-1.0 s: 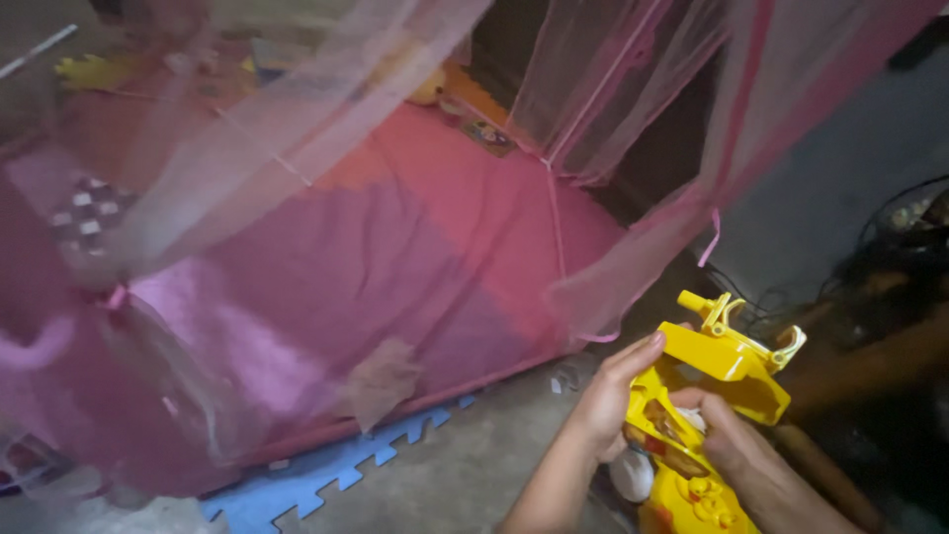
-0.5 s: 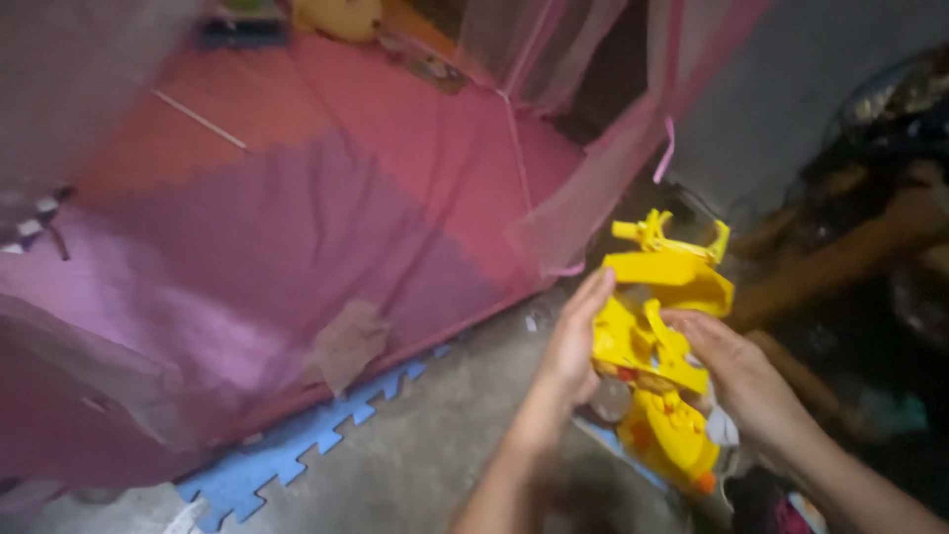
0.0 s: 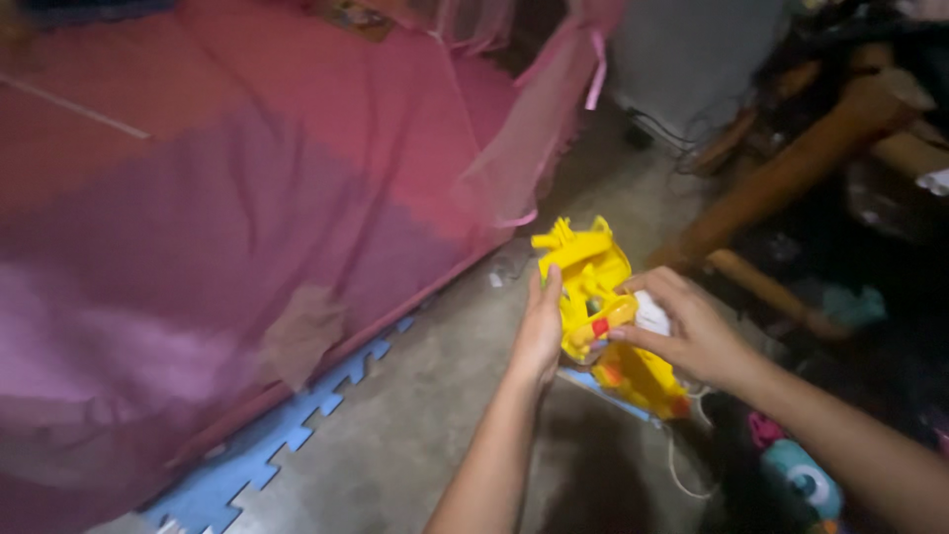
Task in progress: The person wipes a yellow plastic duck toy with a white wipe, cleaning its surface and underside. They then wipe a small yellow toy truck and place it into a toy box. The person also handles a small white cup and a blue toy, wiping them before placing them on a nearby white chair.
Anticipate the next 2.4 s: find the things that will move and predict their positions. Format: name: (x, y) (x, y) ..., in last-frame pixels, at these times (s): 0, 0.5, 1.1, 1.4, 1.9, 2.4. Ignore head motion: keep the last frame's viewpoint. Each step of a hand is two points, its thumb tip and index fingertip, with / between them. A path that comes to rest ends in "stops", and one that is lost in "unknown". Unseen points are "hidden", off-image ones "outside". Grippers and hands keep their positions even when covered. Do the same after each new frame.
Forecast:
small yellow toy truck: (589, 292) (661, 338) (649, 355) (654, 362) (644, 376) hidden
white wipe: (649, 314) (701, 351) (682, 376) (650, 354) (597, 318) (426, 331)
left hand: (546, 266)/(556, 254) (579, 322)/(577, 317) (538, 328)/(548, 334) (515, 330)/(516, 325) (314, 348)/(288, 329) (361, 293)/(309, 267)
right hand: (621, 337)/(625, 294) (665, 366)/(679, 335) (692, 403)/(671, 380) (698, 398)/(674, 361) (592, 328)/(586, 296) (427, 334)/(430, 306)

